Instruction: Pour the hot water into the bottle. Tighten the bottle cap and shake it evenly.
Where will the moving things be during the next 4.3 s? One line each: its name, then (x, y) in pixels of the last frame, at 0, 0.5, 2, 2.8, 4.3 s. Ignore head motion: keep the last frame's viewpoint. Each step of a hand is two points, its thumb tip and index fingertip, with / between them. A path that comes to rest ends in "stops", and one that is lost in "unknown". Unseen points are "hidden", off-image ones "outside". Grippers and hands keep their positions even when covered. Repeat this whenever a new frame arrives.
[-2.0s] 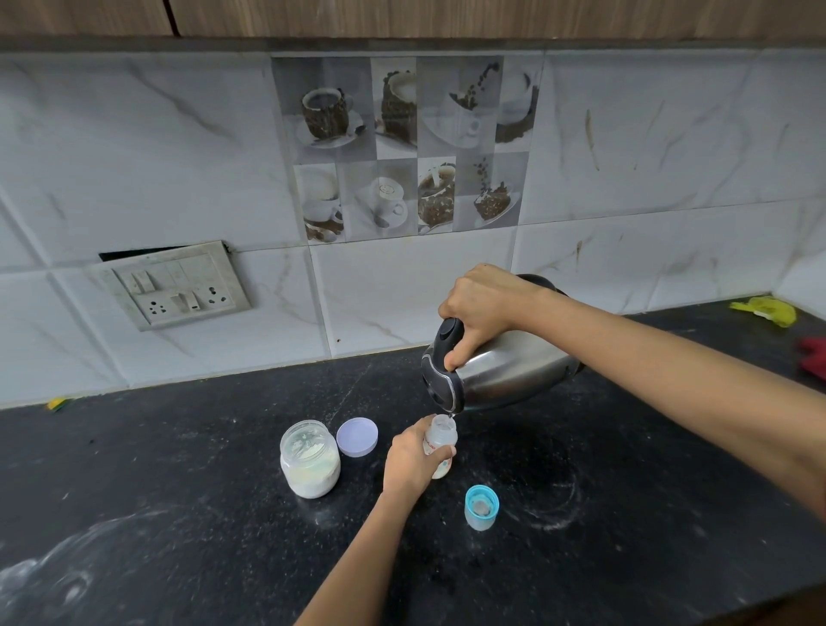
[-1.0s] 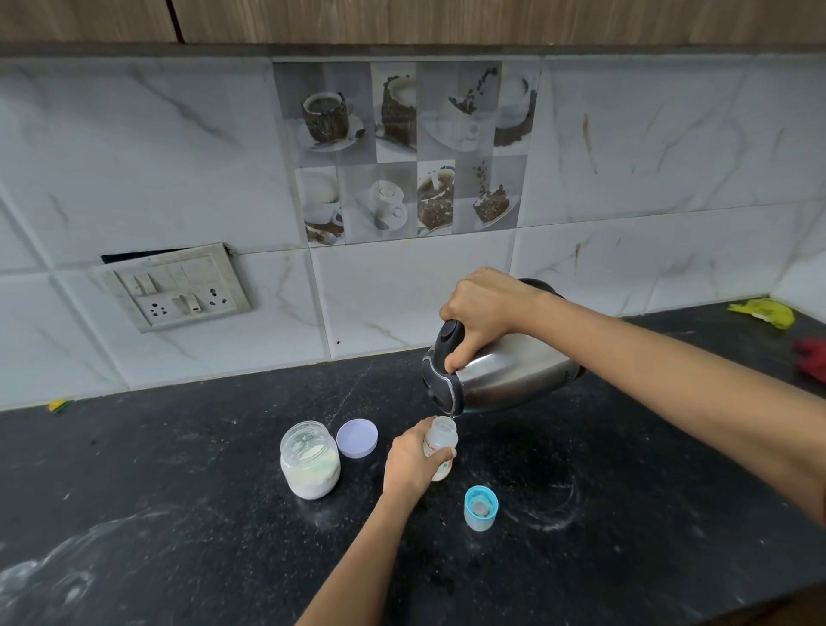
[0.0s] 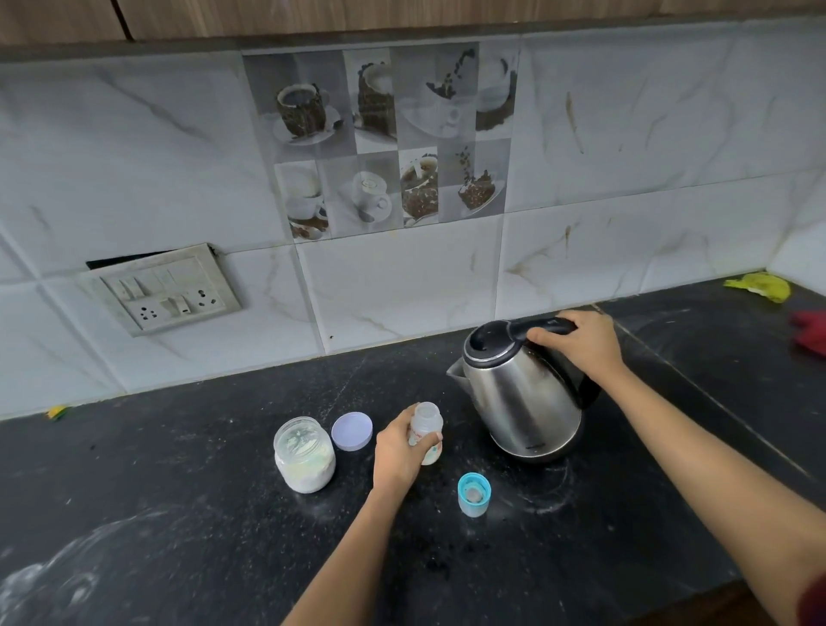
blue bottle ring with nipple: (474, 489) (474, 489) (472, 491) (469, 452) (417, 420)
left hand: (438, 438)/(419, 407) (436, 444)/(417, 412) (463, 534)/(445, 489) (479, 518)/(456, 475) (427, 454)/(413, 425)
right hand: (529, 334)/(556, 346) (574, 344)/(581, 363) (470, 508)/(449, 476) (470, 470)/(459, 443) (437, 429)/(402, 416)

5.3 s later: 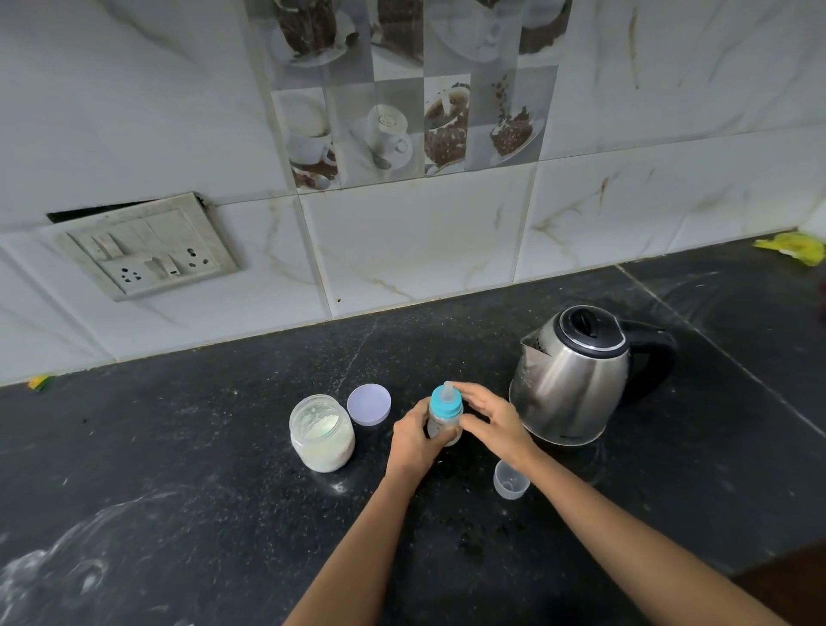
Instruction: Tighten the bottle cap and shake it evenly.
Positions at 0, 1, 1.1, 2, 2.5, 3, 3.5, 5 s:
clear plastic bottle cap: (511, 480) (511, 480) (511, 480) (511, 480) (511, 480) (511, 480) (497, 402) (441, 391)
left hand: (459, 430)/(441, 397) (457, 431)/(439, 399) (457, 431)/(440, 399) (454, 434)/(444, 407) (448, 430)/(442, 416) (458, 439)/(436, 405) (455, 438)/(430, 405) (460, 432)/(448, 414)
right hand: (458, 422)/(448, 387) (442, 424)/(437, 396) (434, 421)/(446, 396) (430, 420)/(436, 401) (425, 401)/(445, 392) (462, 469)/(486, 419) (483, 412)/(486, 387) (429, 408)/(438, 374)

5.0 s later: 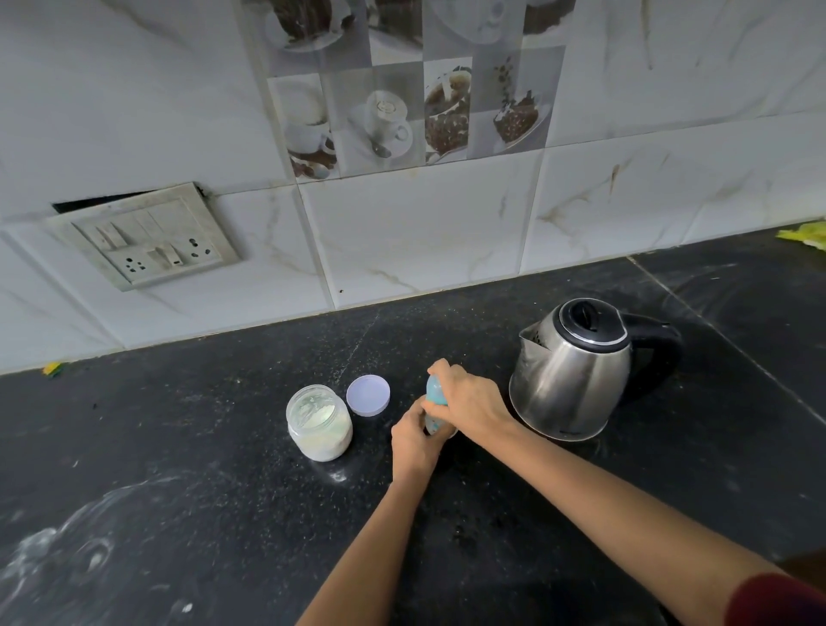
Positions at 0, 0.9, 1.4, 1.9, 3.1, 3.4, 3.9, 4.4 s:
clear patterned baby bottle: (438, 422) (453, 424) (455, 429) (449, 431) (447, 381) (446, 377) (457, 393) (453, 394)
blue bottle ring with nipple: (436, 391) (456, 390) (465, 394) (454, 389) hidden hidden (462, 359) (451, 354)
clear plastic bottle cap: (438, 383) (459, 369) (469, 381) (456, 372) (455, 355) (454, 351) (465, 349) (453, 341)
left hand: (457, 425)/(445, 407) (467, 419)/(449, 405) (472, 429)/(446, 416) (450, 409)/(437, 423) (379, 495)/(373, 495) (379, 494)/(374, 490) (377, 499)/(366, 483) (374, 498)/(365, 481)
right hand: (425, 400)/(435, 366) (440, 381)/(453, 378) (449, 356)/(453, 372) (446, 395)/(453, 356) (454, 344)/(442, 369) (453, 355)/(450, 347) (458, 354)/(456, 353) (458, 346)/(452, 348)

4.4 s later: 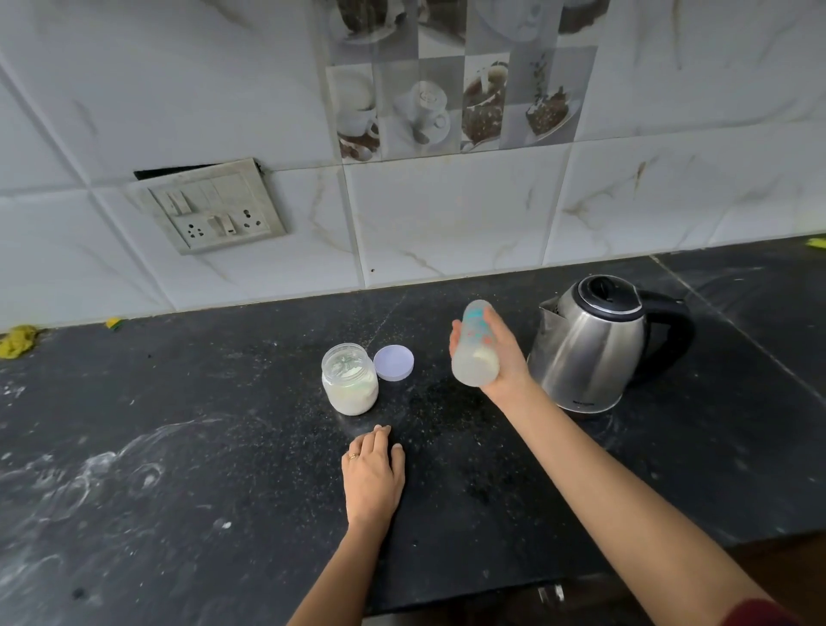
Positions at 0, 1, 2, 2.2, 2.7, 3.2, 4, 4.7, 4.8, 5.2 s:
clear patterned baby bottle: (475, 354) (485, 335) (483, 333) (485, 335) (497, 325) (496, 319) (483, 329) (490, 295) (477, 313) (475, 316)
blue bottle ring with nipple: (475, 318) (492, 296) (493, 289) (495, 291) (512, 290) (510, 276) (490, 284) (507, 258) (486, 265) (480, 268)
clear plastic bottle cap: (478, 307) (496, 287) (503, 276) (504, 279) (522, 280) (521, 264) (499, 268) (516, 248) (493, 250) (487, 251)
right hand: (482, 309)/(476, 313) (496, 292)/(489, 289) (494, 284)/(505, 272) (501, 285)/(511, 276) (514, 281)/(519, 274) (512, 272)/(519, 266) (499, 278)/(505, 270) (509, 248)/(513, 243) (495, 258)/(501, 248) (485, 261)/(493, 246)

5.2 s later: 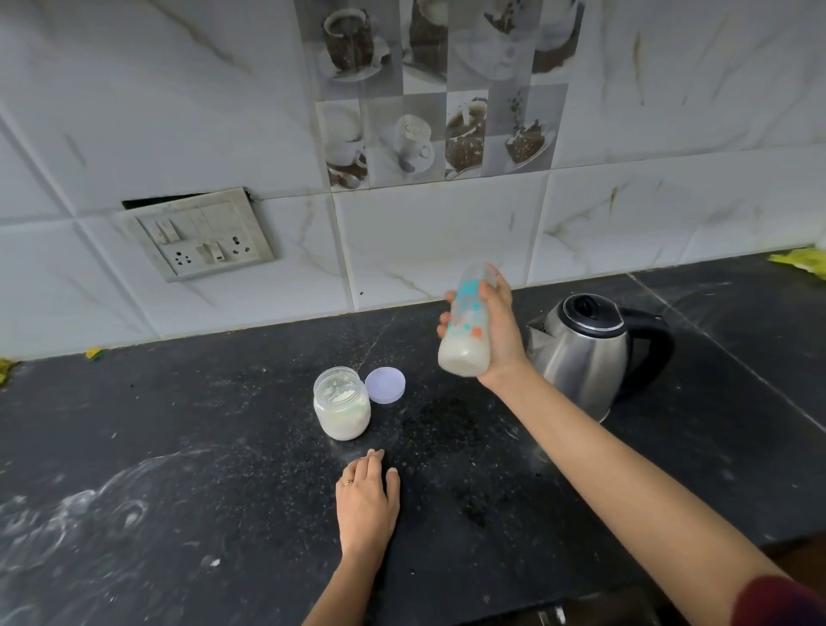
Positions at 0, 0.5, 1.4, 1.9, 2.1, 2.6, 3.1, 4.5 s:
clear patterned baby bottle: (466, 337) (474, 331) (462, 330) (482, 299) (473, 313) (462, 325) (470, 316) (487, 303)
blue bottle ring with nipple: (470, 290) (482, 283) (467, 280) (499, 262) (485, 268) (468, 276) (483, 271) (505, 265)
clear plastic bottle cap: (475, 274) (487, 267) (473, 263) (505, 255) (492, 257) (472, 258) (490, 259) (514, 255)
right hand: (474, 284)/(481, 269) (489, 278)/(493, 266) (477, 270)/(481, 262) (500, 252)/(502, 252) (489, 262)/(491, 259) (480, 268)/(482, 259) (490, 263)/(491, 259) (509, 254)/(510, 250)

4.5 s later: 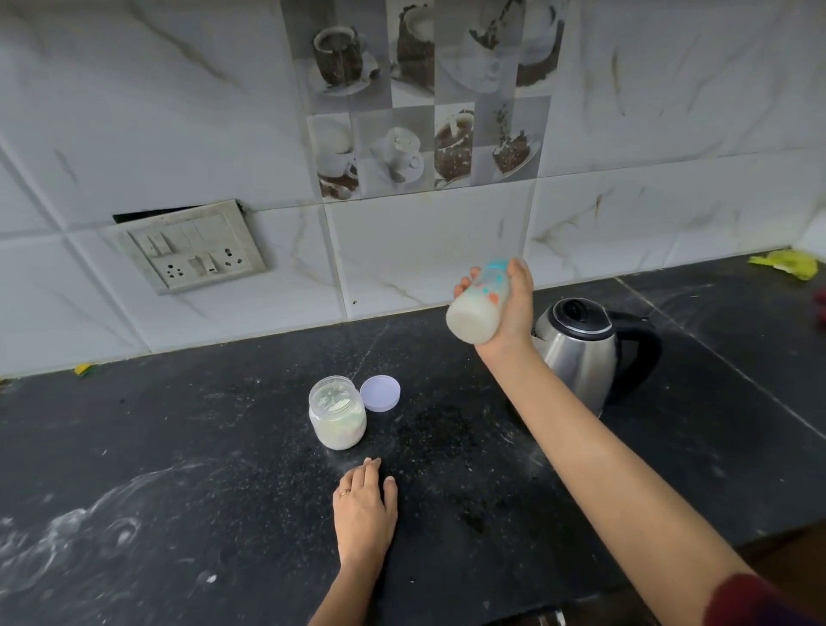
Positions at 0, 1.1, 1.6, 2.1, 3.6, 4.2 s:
clear patterned baby bottle: (479, 308) (464, 334) (457, 345) (474, 332) (474, 336) (466, 340)
blue bottle ring with nipple: (496, 271) (468, 286) (458, 295) (482, 285) (482, 288) (473, 291)
clear plastic bottle cap: (503, 262) (473, 268) (461, 275) (487, 271) (486, 272) (477, 274)
right hand: (499, 261)/(500, 257) (470, 280)/(477, 268) (464, 282)/(468, 267) (489, 278)/(484, 277) (491, 278)/(487, 279) (484, 280)/(479, 278)

